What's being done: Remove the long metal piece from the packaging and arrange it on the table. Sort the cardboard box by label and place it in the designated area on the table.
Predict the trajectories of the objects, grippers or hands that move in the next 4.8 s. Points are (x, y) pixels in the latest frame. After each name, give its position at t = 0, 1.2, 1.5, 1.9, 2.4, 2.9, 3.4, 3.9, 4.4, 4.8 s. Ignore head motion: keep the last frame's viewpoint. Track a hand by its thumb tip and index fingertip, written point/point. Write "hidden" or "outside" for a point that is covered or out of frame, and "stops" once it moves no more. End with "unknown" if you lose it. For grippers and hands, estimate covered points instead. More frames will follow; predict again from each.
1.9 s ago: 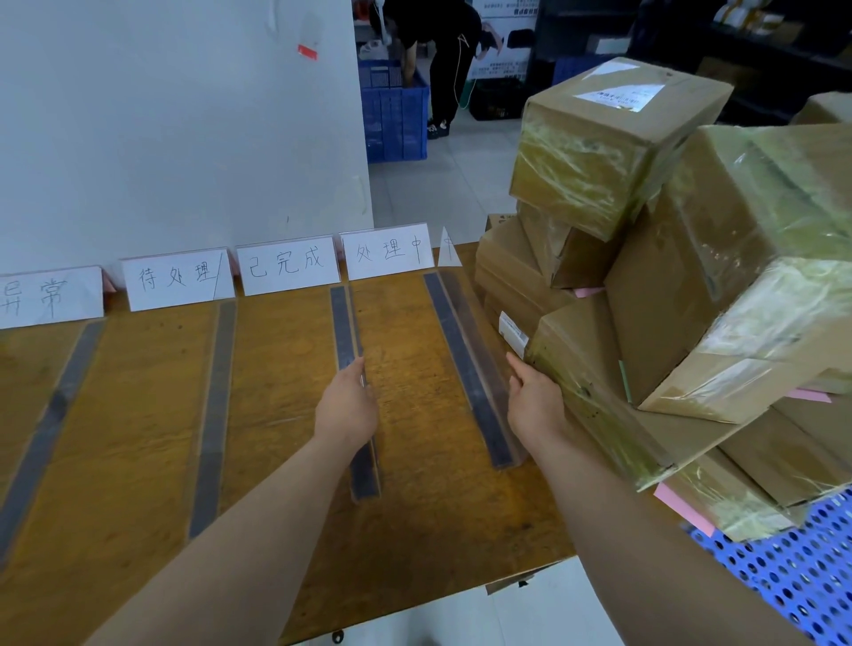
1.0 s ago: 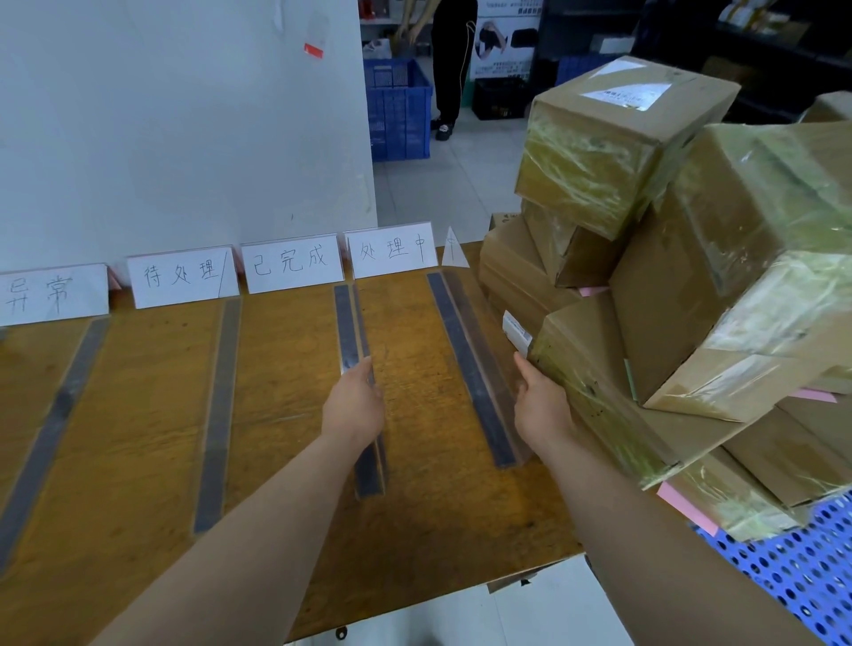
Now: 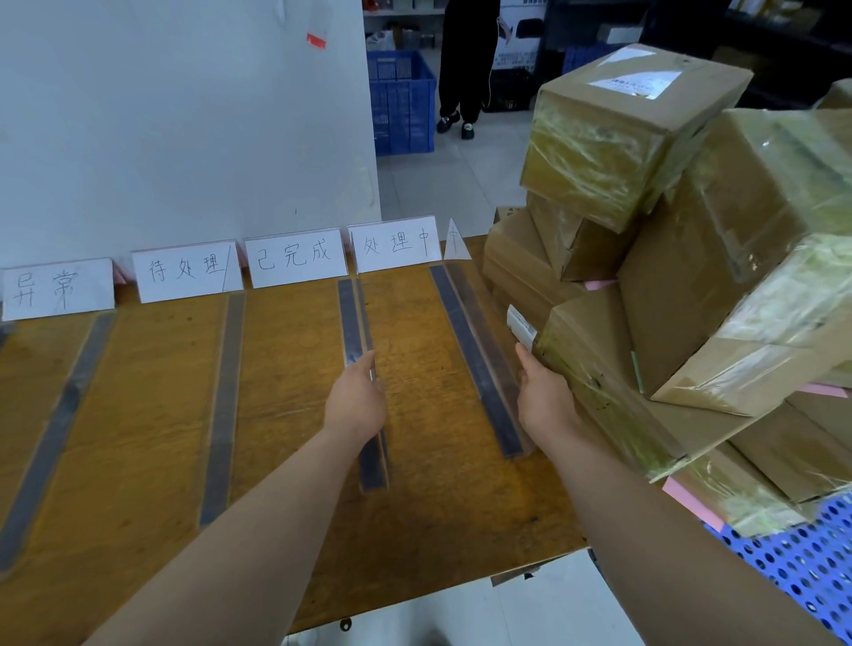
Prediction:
small taped cardboard box with green note: (791, 210) (791, 210) (791, 210) (791, 210) (791, 210) (791, 210) (791, 210) outside outside (619, 322)
left hand: (377, 374)/(375, 347) (372, 375)/(377, 353) (373, 374)/(375, 351) (374, 377)/(372, 350) (367, 349)/(358, 322) (342, 277)/(324, 244) (607, 95)/(568, 65) outside/(811, 210) (750, 250)/outside (573, 341)/(502, 281)
right hand: (536, 380)/(525, 338) (542, 382)/(528, 337) (543, 384)/(529, 336) (528, 368)/(529, 338) (507, 321)/(509, 292) (466, 261)/(467, 256) outside outside outside (731, 296)/(680, 273)

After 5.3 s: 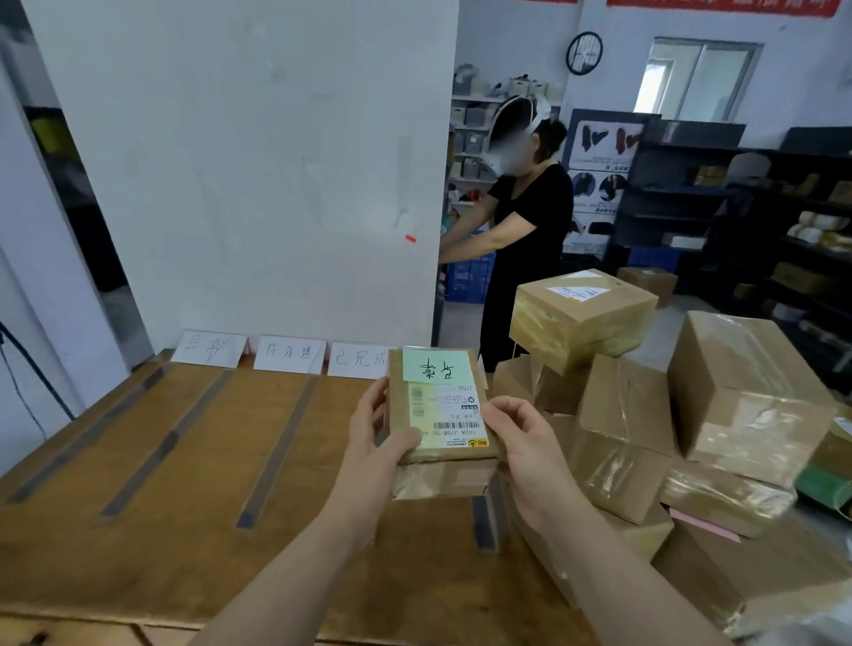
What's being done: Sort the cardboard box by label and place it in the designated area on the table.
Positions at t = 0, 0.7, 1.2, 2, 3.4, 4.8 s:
small taped cardboard box with green note: (442, 420) (222, 409) (96, 379) (165, 365) (179, 367) (179, 367)
long cardboard box marked 2613: (745, 396) hidden hidden hidden hidden (703, 372)
left hand: (422, 432)/(397, 380) (111, 402)/(144, 415) (48, 375)/(51, 377) (123, 356)/(138, 354) (150, 313)/(164, 314) (622, 334)/(624, 305)
right hand: (480, 407)/(479, 407) (239, 375)/(243, 383) (75, 371)/(138, 367) (153, 358)/(174, 355) (195, 338)/(213, 338) (764, 384)/(798, 370)

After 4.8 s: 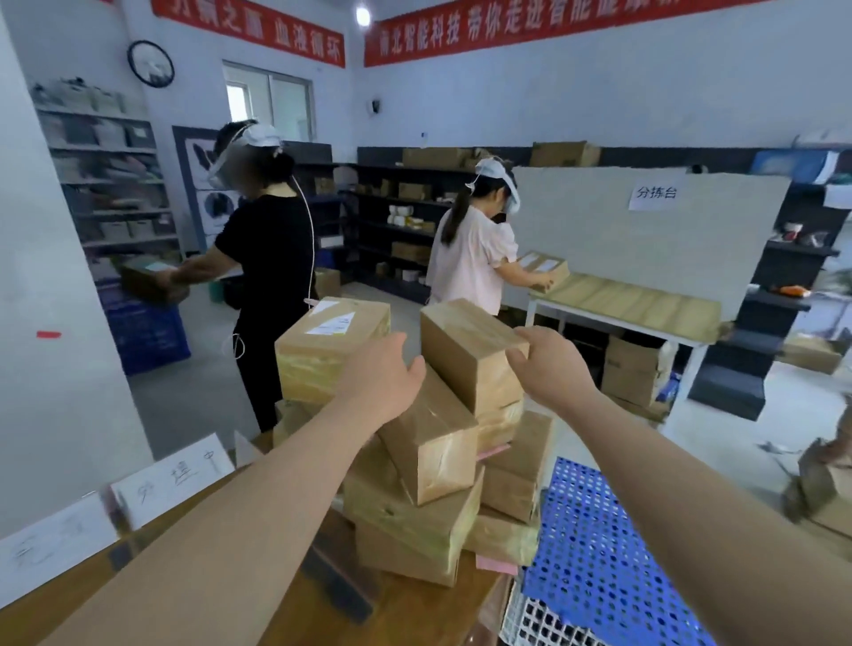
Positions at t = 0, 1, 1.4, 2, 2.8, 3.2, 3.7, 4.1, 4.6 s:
long cardboard box marked 2613: (473, 353) (509, 327) (537, 300) (568, 331) (528, 355) (436, 407) outside hidden hidden
left hand: (419, 352)/(400, 325) (493, 316)/(407, 323) (494, 358)/(436, 283) (481, 298)/(431, 302) (468, 379)/(392, 371) (361, 454)/(313, 439) outside unknown
right hand: (510, 345)/(514, 328) (519, 325)/(498, 312) (536, 259)/(500, 273) (550, 293)/(517, 291) (492, 353)/(487, 338) (423, 402)/(412, 357) outside/(5, 618) unknown

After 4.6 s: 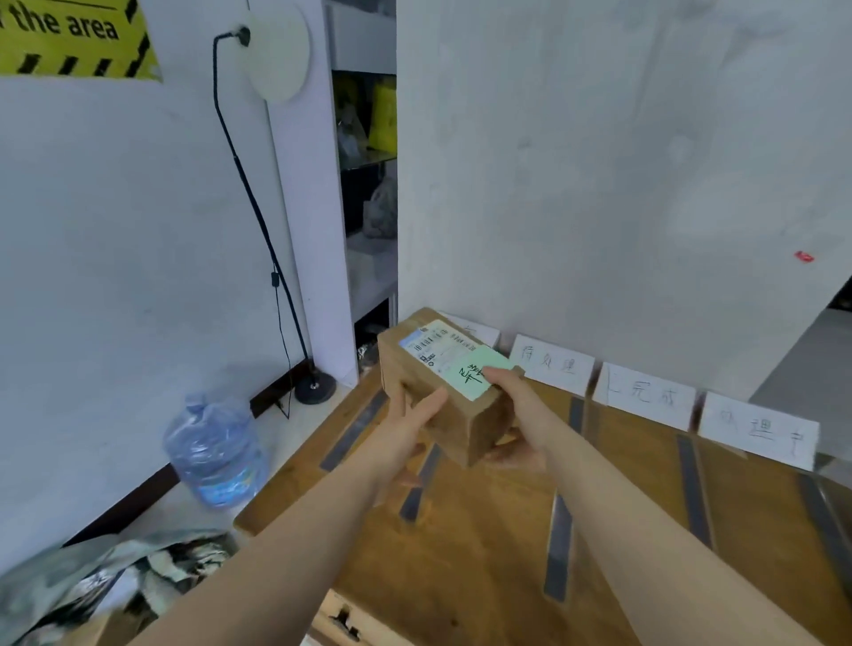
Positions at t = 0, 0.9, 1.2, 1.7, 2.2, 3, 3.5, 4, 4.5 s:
long cardboard box marked 2613: (447, 384) (405, 403) (406, 408) (406, 403) (404, 389) stops
left hand: (453, 385)/(412, 373) (381, 391)/(389, 382) (379, 401)/(388, 389) (380, 384)/(383, 375) (435, 359)/(445, 342) outside outside outside outside
right hand: (475, 374)/(483, 391) (406, 399)/(411, 404) (404, 412)/(410, 410) (408, 397)/(421, 397) (472, 382)/(494, 366) outside outside outside unknown

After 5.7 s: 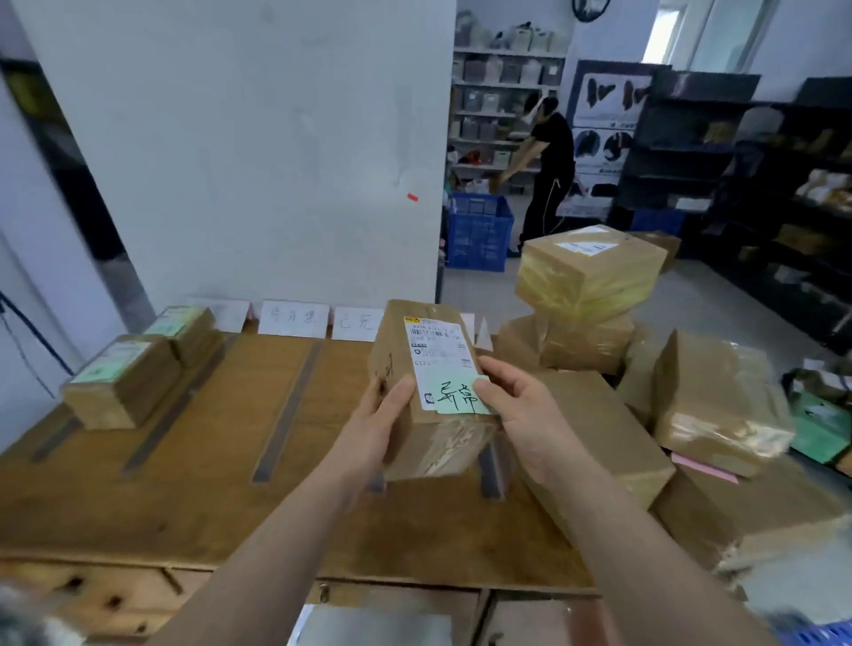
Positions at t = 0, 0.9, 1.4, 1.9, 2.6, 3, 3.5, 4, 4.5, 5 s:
long cardboard box marked 2618: (431, 386) outside (0, 437) (26, 453) stops
wide flat cardboard box with green note: (602, 429) (602, 429) (602, 429) (602, 429) (602, 429) (602, 429) (602, 429) (602, 429) (559, 411) (575, 417)
left hand: (408, 374)/(395, 365) outside outside outside/(2, 446) outside/(5, 418) (2, 367)/(33, 359) (178, 360)/(211, 336) (437, 422)/(451, 392) (533, 392)/(523, 367) (551, 377)/(544, 376)
right hand: (474, 383)/(471, 359) (18, 378)/(23, 373) (14, 426)/(35, 416) (23, 462)/(65, 446) (41, 434)/(85, 418) (65, 383)/(99, 364) (223, 381)/(260, 358) (511, 478)/(541, 463) (617, 466)/(643, 471) (648, 464)/(661, 484)

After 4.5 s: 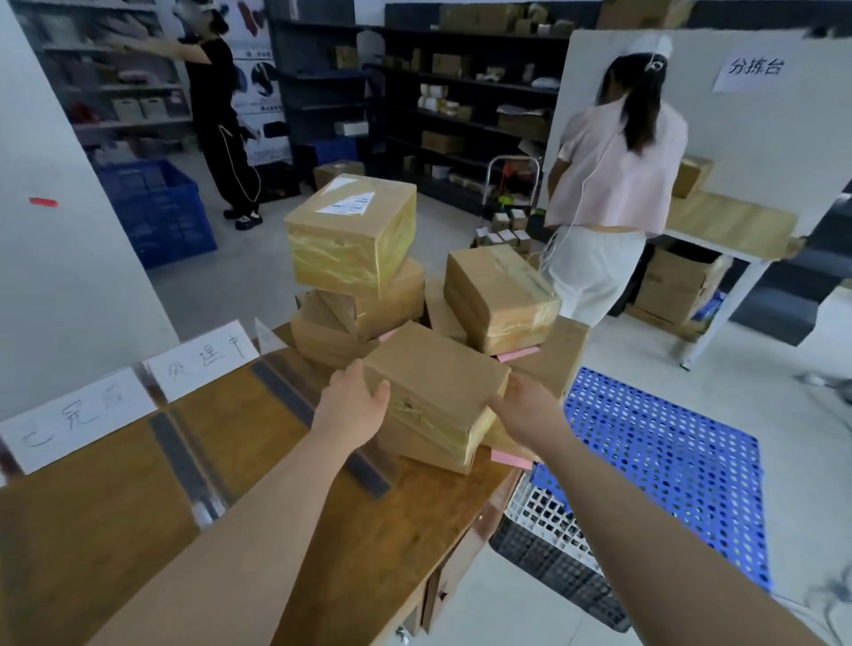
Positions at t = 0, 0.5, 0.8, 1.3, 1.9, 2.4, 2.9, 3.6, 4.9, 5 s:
wide flat cardboard box with green note: (434, 386) (440, 392) (442, 397) (446, 391) (434, 413) (410, 425) (328, 439) outside outside outside
left hand: (386, 378)/(356, 356) (388, 351)/(376, 352) (364, 336)/(372, 366) (375, 375)/(371, 347) (368, 389)/(348, 356) (354, 408)/(320, 353) (246, 447)/(205, 436) outside outside outside
right hand: (487, 396)/(498, 384) (497, 376)/(507, 384) (505, 361)/(516, 378) (515, 355)/(504, 377) (508, 384)/(498, 367) (457, 366)/(461, 373) (375, 377)/(380, 390) (31, 542)/(58, 526) outside outside

